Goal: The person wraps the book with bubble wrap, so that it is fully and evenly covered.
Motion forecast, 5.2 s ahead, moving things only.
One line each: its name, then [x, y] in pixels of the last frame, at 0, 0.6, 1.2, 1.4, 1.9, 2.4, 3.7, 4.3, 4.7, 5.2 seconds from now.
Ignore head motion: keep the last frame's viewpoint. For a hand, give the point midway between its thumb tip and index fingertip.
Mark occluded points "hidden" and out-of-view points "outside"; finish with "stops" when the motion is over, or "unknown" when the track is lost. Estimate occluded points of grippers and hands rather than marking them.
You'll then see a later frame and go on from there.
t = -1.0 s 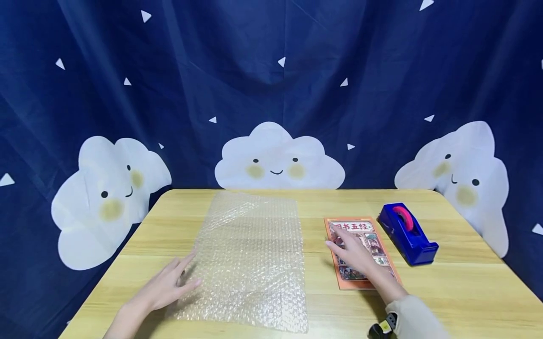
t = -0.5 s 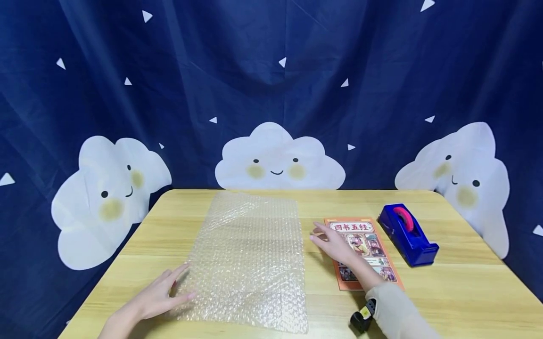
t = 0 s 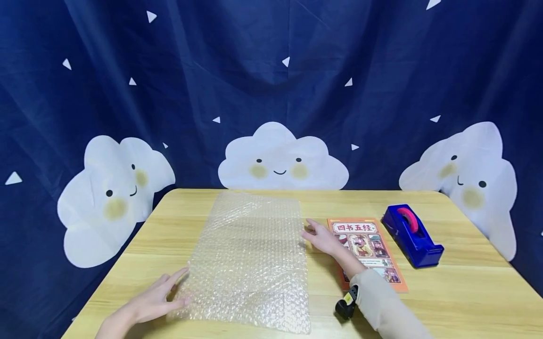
left hand: [186, 286] [186, 291] [185, 287] [183, 286] [183, 284] [185, 281] [190, 283] [190, 285] [190, 286] [203, 279]
right hand: [303, 226] [302, 227] [299, 233] [298, 233] [300, 234] [304, 235] [312, 245] [313, 247] [316, 248] [321, 248]

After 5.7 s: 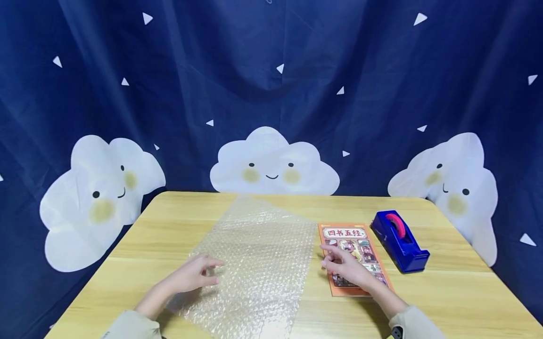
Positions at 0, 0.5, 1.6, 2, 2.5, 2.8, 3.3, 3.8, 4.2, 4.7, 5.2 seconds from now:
left hand: [221, 273] [256, 266] [313, 263] [329, 265] [335, 271] [342, 275] [338, 268] [339, 264] [341, 260] [338, 253] [327, 253]
right hand: [321, 255] [329, 258] [356, 261] [367, 262] [373, 266] [373, 266] [373, 267] [380, 271] [384, 270] [386, 264] [378, 262]

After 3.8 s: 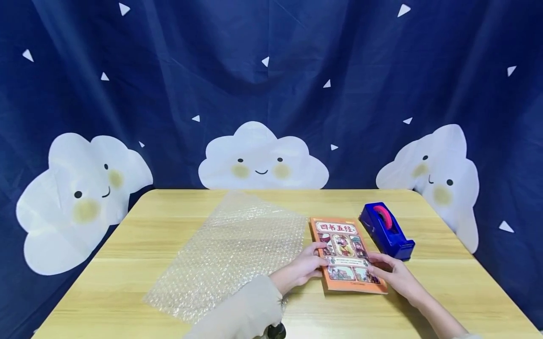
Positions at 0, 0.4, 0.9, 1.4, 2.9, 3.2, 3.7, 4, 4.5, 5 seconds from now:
orange illustrated book: [344, 253] [349, 254] [350, 254] [341, 252] [287, 246] [276, 244] [257, 242] [250, 243] [243, 249] [241, 256]
left hand: [328, 256] [329, 253] [326, 246] [315, 246] [261, 244] [249, 244] [230, 245] [223, 246] [216, 254] [216, 261]
right hand: [368, 262] [372, 261] [373, 255] [366, 254] [311, 237] [298, 235] [278, 233] [270, 234] [263, 242] [260, 248]

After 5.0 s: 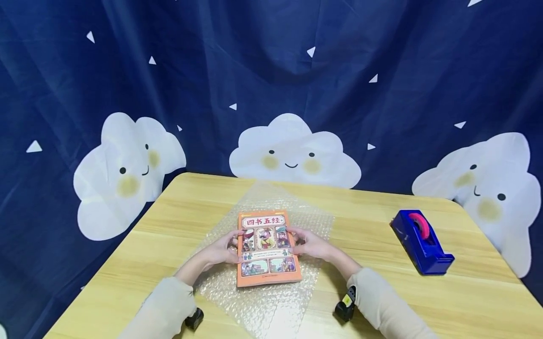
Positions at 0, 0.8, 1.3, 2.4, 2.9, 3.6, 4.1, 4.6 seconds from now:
left hand: [242, 248] [246, 247] [247, 249] [246, 267] [248, 278] [244, 253] stops
right hand: [286, 241] [288, 241] [289, 244] [289, 245] [289, 246] [293, 290] [296, 316] [294, 307]

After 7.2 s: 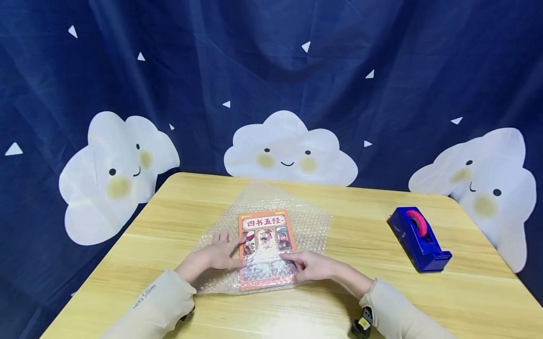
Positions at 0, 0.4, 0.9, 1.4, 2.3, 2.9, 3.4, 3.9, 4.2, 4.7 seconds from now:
left hand: [244, 253] [246, 253] [250, 251] [252, 259] stops
right hand: [285, 270] [283, 267] [282, 265] [282, 265] [283, 263] [280, 230] [277, 205] [277, 194] [278, 192] [280, 191]

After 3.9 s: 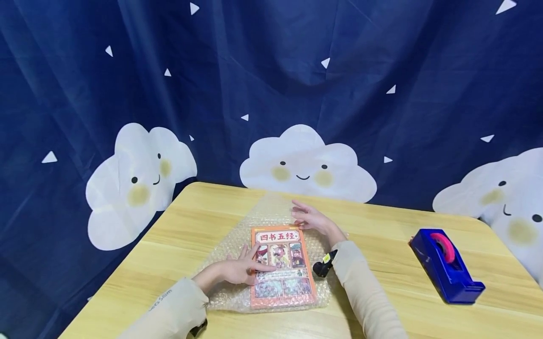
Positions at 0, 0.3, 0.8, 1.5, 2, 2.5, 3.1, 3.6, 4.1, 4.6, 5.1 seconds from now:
right hand: [292, 208] [292, 206] [295, 205] [298, 217] [295, 224] [291, 233] [292, 232] [291, 235] [292, 236] [293, 235] [299, 230]

